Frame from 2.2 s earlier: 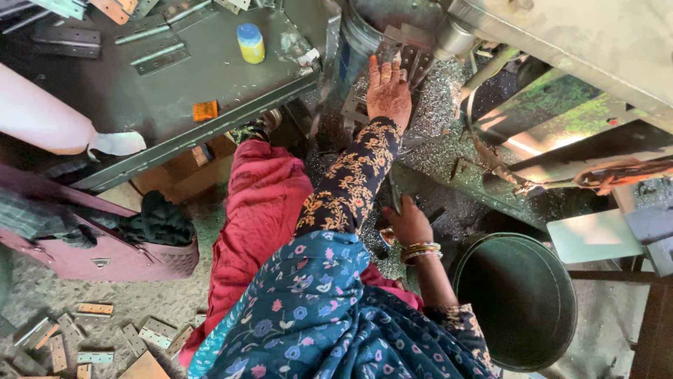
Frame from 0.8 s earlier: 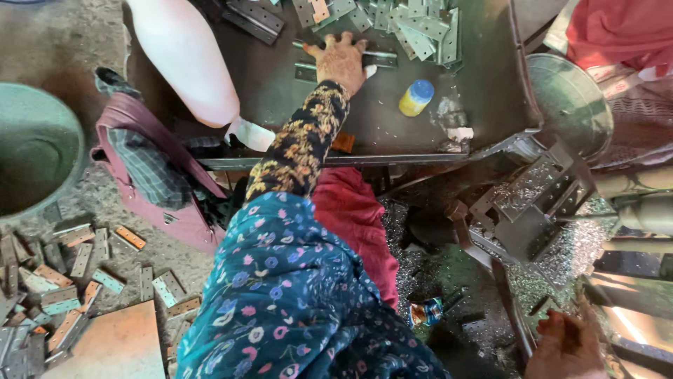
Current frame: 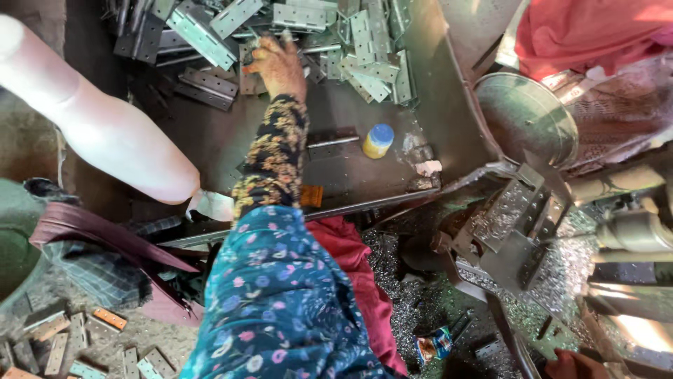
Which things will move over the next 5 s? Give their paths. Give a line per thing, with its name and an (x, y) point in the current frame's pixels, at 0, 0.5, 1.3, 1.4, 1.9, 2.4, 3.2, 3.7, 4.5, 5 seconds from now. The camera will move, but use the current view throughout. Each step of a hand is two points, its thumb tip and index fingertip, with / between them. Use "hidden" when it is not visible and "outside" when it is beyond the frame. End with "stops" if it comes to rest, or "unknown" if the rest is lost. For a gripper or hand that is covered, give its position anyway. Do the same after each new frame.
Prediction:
metal lever handle: (503, 324) (503, 324) (503, 324) (503, 324) (484, 345) (452, 329) (443, 326) (450, 327) (449, 328) (493, 358)
grey steel hinge: (332, 142) (332, 142) (382, 221) (438, 254) (517, 279) (522, 258) (520, 259) (530, 241) (544, 218) (521, 311)
dark grey steel hinge: hidden (277, 111) (275, 149) stops
shiny steel hinge: hidden (303, 117) (318, 176) stops
left hand: (288, 60)/(282, 29) (286, 107)/(288, 104) (350, 186)/(355, 175) (404, 219)/(405, 204) (483, 279)/(476, 262) (491, 258)/(485, 247) (486, 259)/(482, 247) (498, 245)/(493, 232) (516, 226)/(515, 211) (480, 287)/(494, 278)
right hand: (560, 340)/(555, 341) (543, 342)/(544, 340) (512, 346)/(514, 347) (512, 347)/(513, 350) (495, 356)/(500, 356) (437, 345)/(448, 349) (433, 341)/(445, 344) (436, 344)/(447, 349) (433, 342)/(443, 344) (507, 353)/(522, 346)

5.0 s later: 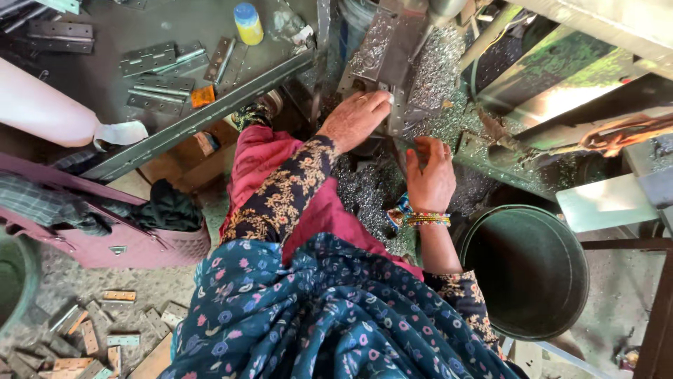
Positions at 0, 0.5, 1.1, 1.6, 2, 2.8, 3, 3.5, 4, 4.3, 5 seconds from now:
metal lever handle: (401, 160) (398, 156) (397, 167) (400, 163) (400, 164) (395, 153) (395, 153) (395, 153) (402, 157) (395, 176) (401, 166)
grey steel hinge: (393, 103) (391, 92) (395, 63) (401, 42) (403, 39) (406, 36) (406, 36) (406, 36) (406, 36) (406, 36) hidden
brownish steel hinge: (220, 60) (220, 60) (220, 60) (220, 60) (220, 60) (228, 49) (232, 45) (309, 65) (391, 87) (398, 59) (399, 61)
left hand: (382, 116)/(390, 103) (387, 105)/(381, 93) (391, 89)/(387, 90) (399, 70)/(396, 74) (397, 60)/(399, 43) (245, 63)/(217, 34) (254, 60)/(227, 33) (269, 49)/(267, 47) (396, 107)/(390, 97) (404, 84)/(398, 75) (402, 83)/(398, 81)
right hand: (408, 151)/(418, 141) (397, 165)/(410, 156) (391, 183)/(406, 185) (394, 183)/(410, 179) (393, 185)/(409, 184) (431, 139)/(435, 134) (432, 142)/(435, 140) (412, 154)/(421, 149) (402, 159)/(418, 145) (389, 187)/(403, 186) (395, 187)/(410, 188)

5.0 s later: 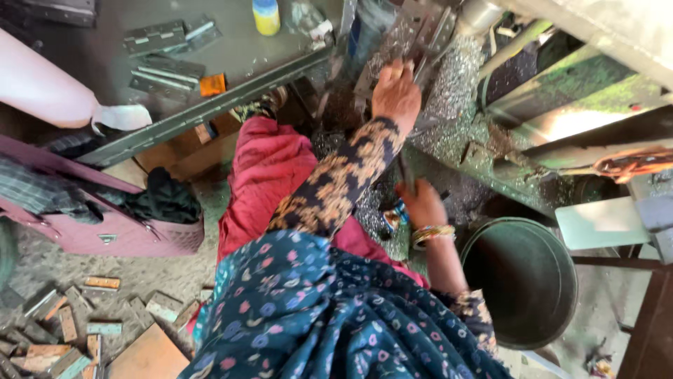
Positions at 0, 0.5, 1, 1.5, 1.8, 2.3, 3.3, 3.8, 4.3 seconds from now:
metal lever handle: (405, 172) (405, 171) (399, 185) (419, 165) (419, 165) (414, 159) (399, 183) (397, 182) (403, 178)
brownish steel hinge: (416, 67) (425, 55) (434, 44) (415, 93) (440, 66) (412, 80) (416, 77) (416, 75) (423, 62)
left hand: (415, 89)/(410, 86) (421, 77)/(416, 74) (427, 60)/(425, 44) (403, 123)/(401, 98) (435, 83)/(438, 70) (407, 106)/(402, 103) (408, 99)/(405, 81) (411, 97)/(408, 85) (417, 86)/(413, 83)
right hand: (396, 192)/(410, 194) (398, 196)/(408, 195) (393, 196)/(405, 198) (438, 150)/(450, 141) (434, 148)/(440, 143) (421, 159)/(430, 151) (394, 193)/(405, 192) (388, 196)/(396, 200) (395, 197)/(401, 194)

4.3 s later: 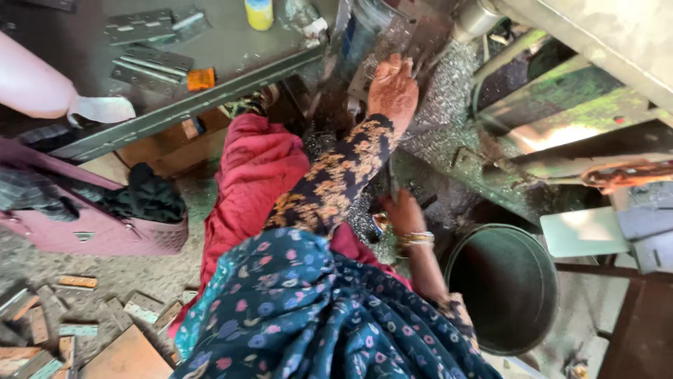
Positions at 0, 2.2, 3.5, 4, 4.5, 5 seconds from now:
metal lever handle: (392, 181) (416, 160) (383, 184) (387, 182) (395, 175) (393, 179)
brownish steel hinge: (415, 65) (429, 34) (429, 34) (429, 34) hidden hidden
dark grey steel hinge: (140, 26) (184, 27) (404, 79) (410, 67) (419, 52) (422, 45)
left hand: (408, 90)/(404, 86) (198, 28)/(198, 24) (398, 102)/(394, 99) (405, 91)/(400, 89) (408, 78)/(404, 78) (414, 65)/(410, 58)
right hand: (384, 200)/(390, 197) (439, 138)/(443, 140) (373, 201)/(386, 200) (379, 199)/(393, 198) (382, 195)/(398, 191) (382, 201)/(393, 202)

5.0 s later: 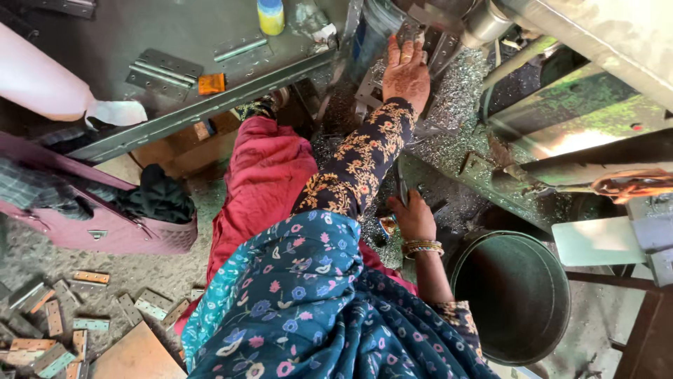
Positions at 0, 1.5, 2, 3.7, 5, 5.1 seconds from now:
dark grey steel hinge: (431, 51) (418, 81) (419, 77) (429, 49) stops
shiny steel hinge: (241, 51) (241, 51) (241, 51) (241, 51) (408, 98) (413, 95)
left hand: (423, 70)/(420, 62) (417, 103)/(413, 98) (413, 103)/(409, 92) (386, 84)/(386, 58) (404, 125)/(398, 119) (406, 123)/(400, 116)
right hand: (389, 204)/(400, 206) (393, 196)/(407, 192) (387, 200)/(401, 201) (411, 194)/(426, 184) (397, 183)/(418, 165) (391, 187)/(417, 163)

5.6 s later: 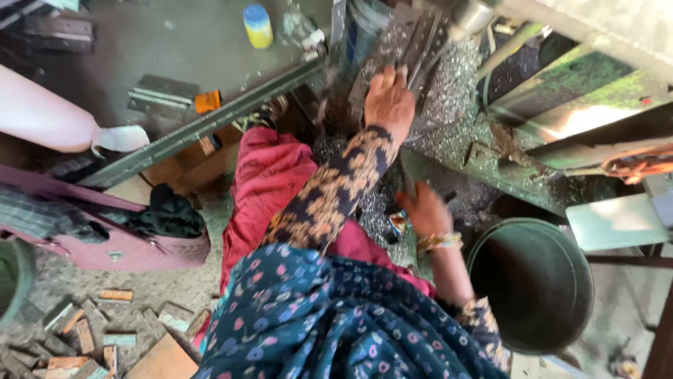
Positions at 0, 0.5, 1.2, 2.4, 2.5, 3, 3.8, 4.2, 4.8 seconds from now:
metal lever handle: (406, 179) (409, 176) (405, 183) (416, 170) (416, 170) (416, 170) (397, 182) (399, 186) (409, 172)
shiny steel hinge: (408, 76) (420, 56) (423, 45) (408, 108) (416, 84) (405, 95) (410, 77) (414, 66) (425, 48)
left hand: (404, 100)/(400, 94) (412, 81)/(405, 82) (417, 67)/(414, 52) (394, 112)/(404, 97) (408, 98)/(416, 83) (408, 119)/(398, 108) (403, 100)/(399, 91) (412, 87)/(409, 74) (414, 72)/(410, 59)
right hand: (398, 199)/(413, 196) (399, 200)/(415, 199) (396, 201)/(407, 201) (433, 156)/(442, 145) (434, 155)/(442, 146) (429, 162)/(436, 156) (391, 198)/(401, 198) (393, 199)/(405, 198) (399, 197)/(410, 194)

